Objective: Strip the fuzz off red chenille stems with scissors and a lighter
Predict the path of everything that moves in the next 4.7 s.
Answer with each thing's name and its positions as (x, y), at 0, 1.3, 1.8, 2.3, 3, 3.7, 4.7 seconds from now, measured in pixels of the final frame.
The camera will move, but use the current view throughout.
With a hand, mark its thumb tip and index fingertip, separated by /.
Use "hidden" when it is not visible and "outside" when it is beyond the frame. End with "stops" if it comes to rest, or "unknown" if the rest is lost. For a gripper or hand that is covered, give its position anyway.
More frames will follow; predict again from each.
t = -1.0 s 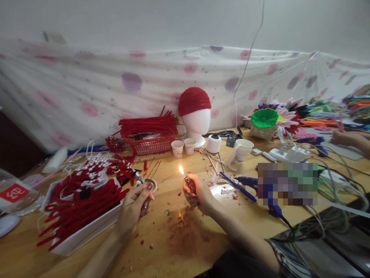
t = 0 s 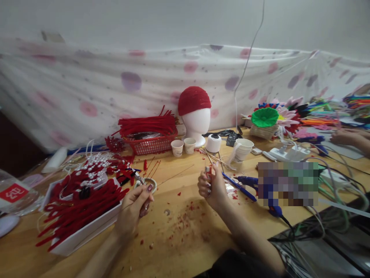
red lighter: (209, 175) (212, 175) (208, 178) (206, 180) hidden hidden (198, 173)
thin stripped red chenille stem: (158, 184) (151, 186) hidden hidden hidden hidden (111, 217)
left hand: (151, 188)/(150, 201) (159, 184)/(155, 198) (156, 146)/(155, 146) (153, 150)/(151, 150) (150, 176)/(147, 173) unknown
right hand: (208, 164)/(206, 180) (215, 164)/(212, 180) (215, 166)/(211, 182) (210, 168)/(207, 183) (195, 186)/(195, 200) (187, 194)/(194, 205) (194, 182)/(192, 185)

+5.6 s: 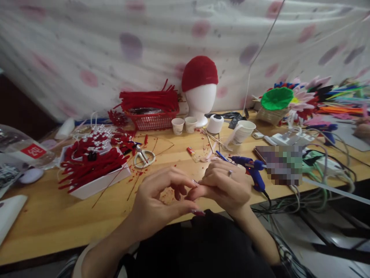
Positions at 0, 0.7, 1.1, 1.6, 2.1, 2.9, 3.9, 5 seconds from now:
red lighter: (190, 151) (190, 151) (190, 151) (190, 151) (190, 150) (206, 144) (204, 150) (189, 159)
thin stripped red chenille stem: (116, 177) (116, 177) (116, 177) (116, 177) (110, 181) (166, 161) (175, 152) (144, 159)
left hand: (202, 209)/(196, 189) (211, 214)/(214, 192) (181, 189)/(184, 191) (116, 183)/(113, 175) (114, 182)/(120, 183) (165, 164)/(163, 167) (184, 151)/(182, 154) (164, 155)/(163, 155)
right hand: (188, 190)/(202, 191) (199, 196)/(210, 198) (189, 173)/(195, 183) (191, 143)/(197, 150) (196, 151)/(197, 155) (191, 142)/(189, 147) (187, 148)/(185, 155) (189, 149)/(190, 164)

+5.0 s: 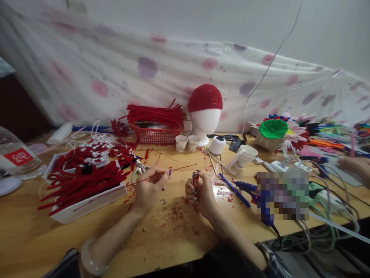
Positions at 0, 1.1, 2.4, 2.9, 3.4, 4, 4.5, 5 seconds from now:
red lighter: (195, 181) (194, 179) (191, 180) (192, 180) (190, 182) (188, 183) (203, 194) (166, 225)
thin stripped red chenille stem: (147, 178) (148, 180) (150, 180) (150, 179) (151, 179) (150, 179) (137, 197) (148, 212)

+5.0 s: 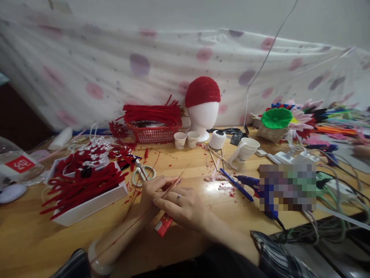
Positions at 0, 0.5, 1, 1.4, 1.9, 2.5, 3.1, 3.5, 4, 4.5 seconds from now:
red lighter: (164, 224) (175, 207) (183, 192) (183, 189) (186, 190) (194, 178) (200, 174) (200, 172) (193, 172) (193, 173)
thin stripped red chenille stem: (146, 212) (158, 195) (160, 190) (162, 190) (161, 193) (162, 190) (165, 193) (165, 193) (167, 191) (175, 189)
right hand: (163, 202)/(155, 202) (178, 196)/(167, 193) (176, 191)/(172, 182) (180, 188)/(175, 179) (181, 183)/(177, 181) (178, 177)/(188, 187) (183, 173)/(189, 181) (189, 169)/(189, 178) (191, 168)/(185, 175) (180, 175)/(184, 184)

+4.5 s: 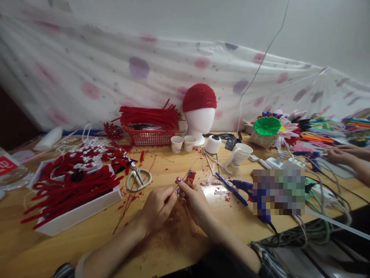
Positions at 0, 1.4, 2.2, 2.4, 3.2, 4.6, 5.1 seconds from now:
red lighter: (190, 178) (191, 179) (191, 179) (190, 177) (191, 177) (182, 179) (186, 177)
thin stripped red chenille stem: (172, 194) (174, 192) (168, 190) (165, 192) stops
left hand: (177, 191)/(172, 205) (177, 191)/(172, 206) (173, 186)/(172, 200) (171, 185)/(172, 198) stops
right hand: (177, 179)/(181, 189) (178, 179)/(177, 182) (176, 181)/(177, 185) (182, 176)/(178, 182) (192, 169)/(192, 176) (183, 175)/(185, 187) (188, 172)/(188, 182)

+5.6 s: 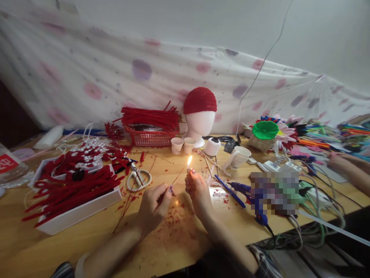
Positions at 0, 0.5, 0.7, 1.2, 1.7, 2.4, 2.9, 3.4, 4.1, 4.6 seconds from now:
red lighter: (190, 175) (189, 176) (188, 176) (191, 177) (189, 175) (187, 186) (197, 181) (194, 179) (191, 178) (186, 181)
thin stripped red chenille stem: (165, 193) (164, 194) (164, 194) (164, 192) (164, 194) (163, 193) (167, 188) (160, 187) stops
left hand: (171, 189)/(173, 199) (171, 188)/(174, 198) (170, 187)/(174, 197) (170, 187)/(172, 197) (170, 188)/(173, 197) (171, 186)/(172, 196) (171, 185)/(167, 202) (166, 180)/(162, 196) stops
right hand: (191, 171)/(191, 182) (190, 173)/(190, 182) (189, 172)/(190, 183) (191, 172)/(191, 181) (189, 172)/(188, 180) (172, 186)/(170, 187) (181, 179)/(181, 180) (183, 176)/(185, 191) (187, 179)/(190, 179) (182, 182)/(185, 184)

